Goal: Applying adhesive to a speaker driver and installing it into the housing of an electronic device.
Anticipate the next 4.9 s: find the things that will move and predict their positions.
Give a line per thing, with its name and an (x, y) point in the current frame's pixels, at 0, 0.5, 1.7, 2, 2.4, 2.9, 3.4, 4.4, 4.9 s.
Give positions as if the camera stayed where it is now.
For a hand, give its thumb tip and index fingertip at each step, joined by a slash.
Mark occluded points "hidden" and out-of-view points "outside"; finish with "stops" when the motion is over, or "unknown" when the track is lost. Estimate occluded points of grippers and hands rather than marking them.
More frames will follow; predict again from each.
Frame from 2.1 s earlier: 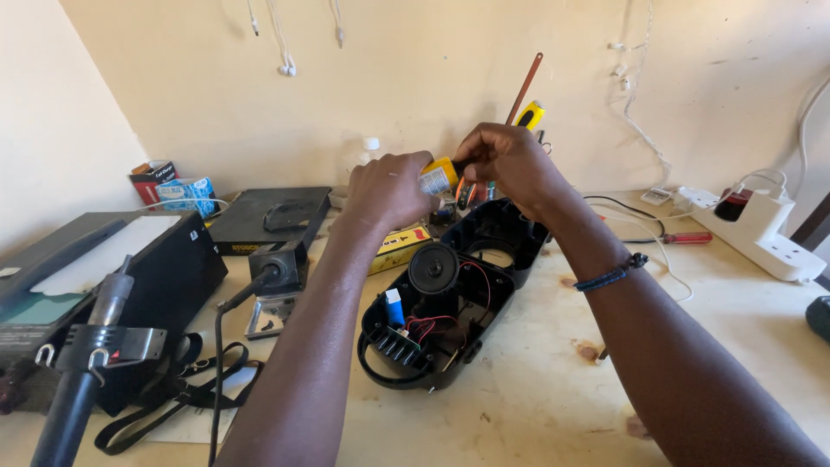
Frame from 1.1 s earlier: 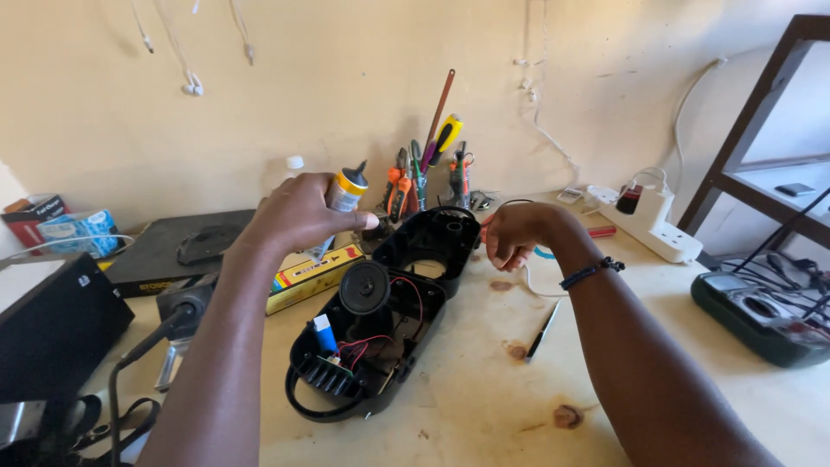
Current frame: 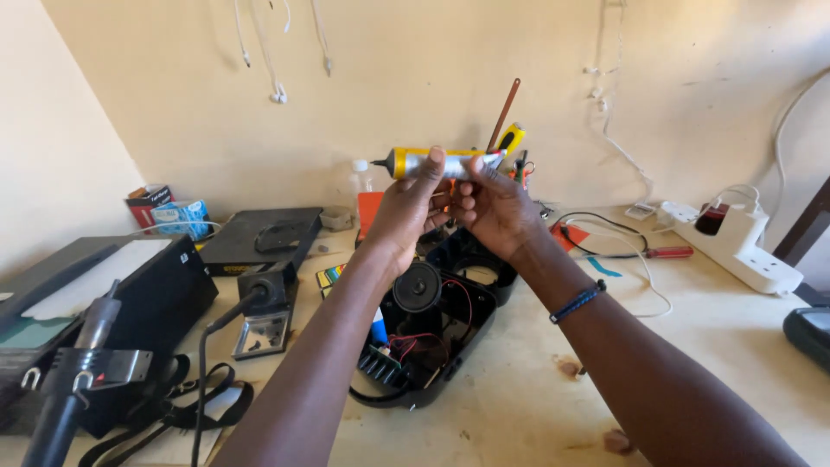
yellow and silver glue tube: (441, 163) (508, 162) (453, 196) (439, 206) (438, 207) (438, 207) (436, 209) (427, 220) (427, 222)
left hand: (445, 145)/(451, 176) (432, 334)/(417, 272) (426, 317)/(428, 256) (413, 308)/(412, 257) (423, 309)/(421, 253) (422, 311)/(424, 258) stops
right hand: (472, 158)/(460, 170) (538, 128)/(517, 150) (435, 190)/(449, 182) (417, 210)/(435, 193) (415, 213)/(432, 195) (415, 213)/(432, 196) (415, 214)/(430, 197) (405, 227)/(417, 210) (410, 231)/(418, 213)

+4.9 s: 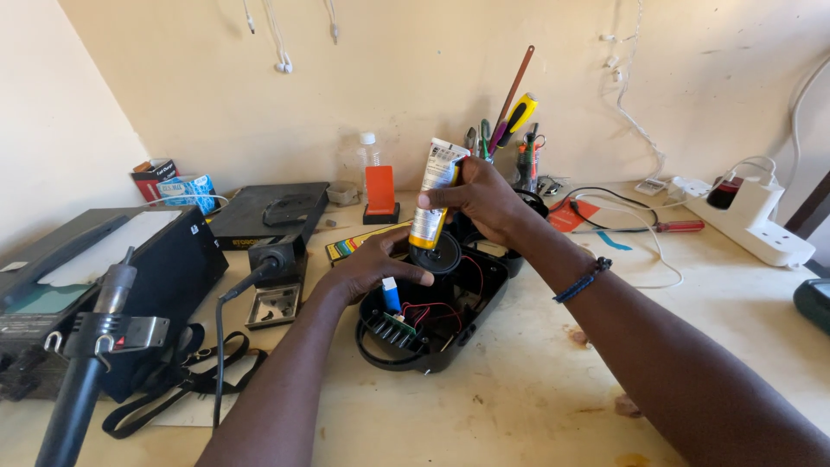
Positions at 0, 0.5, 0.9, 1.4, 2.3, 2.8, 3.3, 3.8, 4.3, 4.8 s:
yellow and silver glue tube: (436, 195) (437, 195) (437, 195) (438, 200) (438, 200) (443, 204) (446, 204) (453, 199) (462, 194) (467, 189)
right hand: (419, 203)/(427, 185) (419, 203)/(426, 183) (419, 205)/(425, 184) (420, 210)/(425, 193) (423, 210)/(425, 192) (426, 216)/(431, 196) (430, 215)/(435, 194) (438, 210)/(447, 188) (446, 206)/(452, 185) (452, 200)/(462, 183)

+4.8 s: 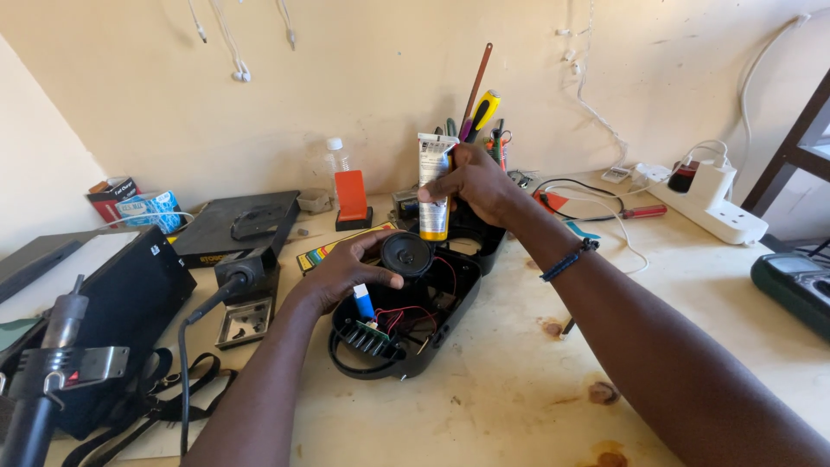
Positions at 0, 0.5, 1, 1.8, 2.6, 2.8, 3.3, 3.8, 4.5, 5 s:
yellow and silver glue tube: (434, 188) (434, 189) (440, 180) (439, 178) (440, 173) (439, 173) (437, 168) (435, 171) stops
right hand: (420, 200)/(429, 182) (418, 200)/(428, 181) (421, 190)/(432, 174) (419, 185)/(430, 166) (420, 184)/(432, 162) (419, 183)/(431, 162) (415, 171)/(429, 156) stops

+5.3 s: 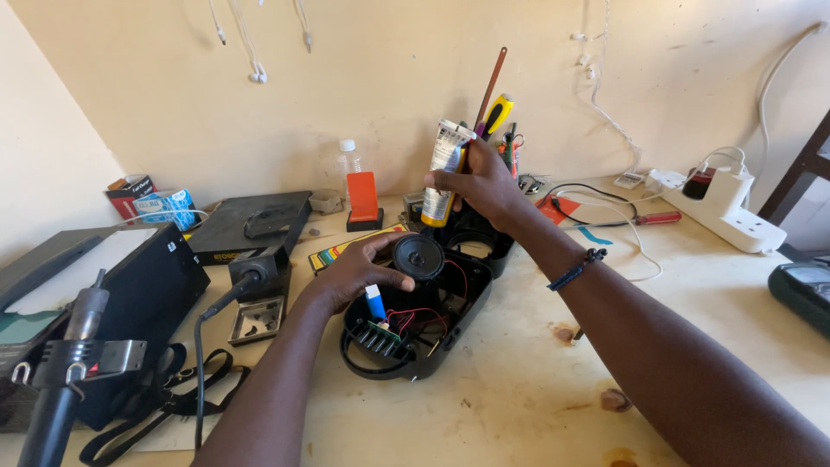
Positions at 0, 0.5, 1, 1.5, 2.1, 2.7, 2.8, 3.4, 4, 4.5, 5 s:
yellow and silver glue tube: (445, 175) (444, 175) (438, 175) (436, 174) (433, 176) (429, 177) (426, 180) (422, 182) (418, 183) (432, 176) (439, 173)
right hand: (429, 178)/(437, 153) (428, 180)/(436, 155) (425, 180)/(435, 157) (419, 179)/(431, 156) (417, 180)/(431, 157) (412, 181)/(425, 160) (408, 183)/(421, 162) (403, 186)/(418, 167) (399, 190)/(410, 170) (416, 178)/(429, 158) (425, 175)/(436, 153)

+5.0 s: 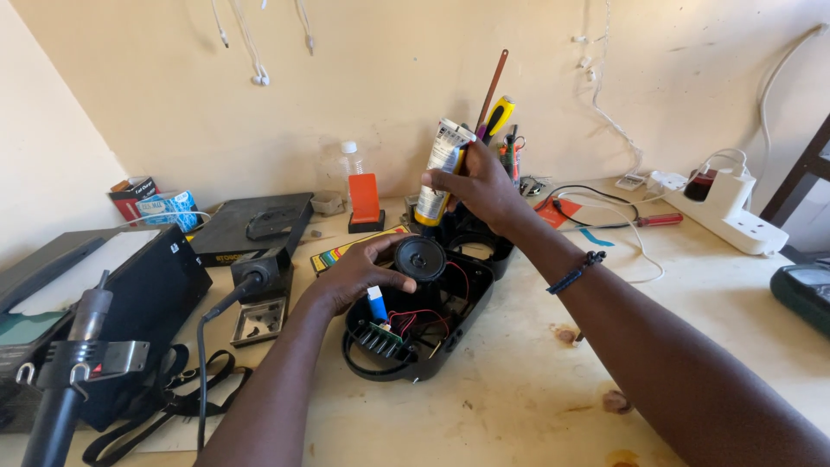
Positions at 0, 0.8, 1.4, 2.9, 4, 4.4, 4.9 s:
yellow and silver glue tube: (441, 174) (441, 177) (445, 181) (448, 168) (421, 186) (416, 192) (415, 198)
right hand: (427, 176)/(438, 154) (429, 179)/(438, 156) (431, 183)/(437, 155) (428, 169)/(440, 155) (402, 196)/(413, 182) (395, 200)/(404, 183) (400, 204)/(401, 189)

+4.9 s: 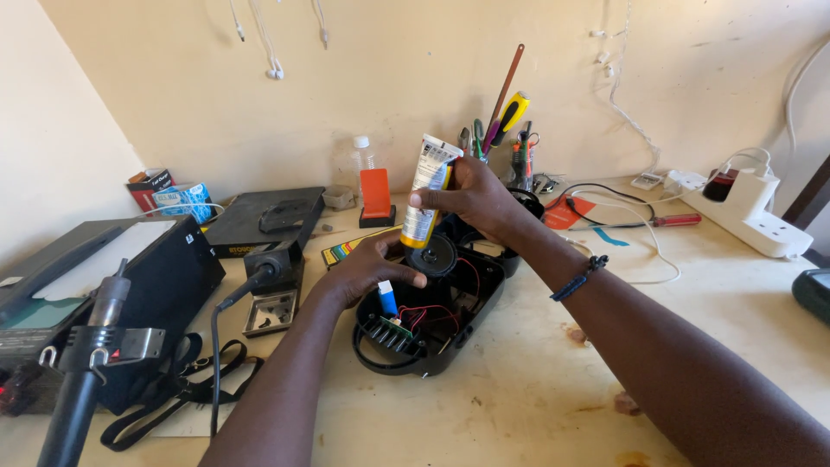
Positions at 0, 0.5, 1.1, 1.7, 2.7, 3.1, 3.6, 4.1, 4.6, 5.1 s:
yellow and silver glue tube: (428, 193) (427, 197) (427, 193) (428, 201) (432, 206) (434, 206) (485, 151) (485, 155) (418, 193) (342, 230)
left hand: (426, 291)/(430, 241) (426, 290)/(430, 239) (426, 291)/(430, 240) (428, 292)/(430, 236) (422, 290)/(424, 235) (424, 291)/(423, 234) (425, 298)/(428, 236) (420, 262)/(420, 230) (438, 206)/(422, 169) (368, 194)/(358, 217)
right hand: (413, 200)/(414, 184) (416, 204)/(416, 186) (415, 200)/(416, 182) (416, 207)/(413, 185) (422, 214)/(421, 195) (425, 215)/(426, 197) (479, 127)/(488, 138) (481, 130)/(485, 146) (423, 171)/(424, 203) (553, 244)/(555, 240)

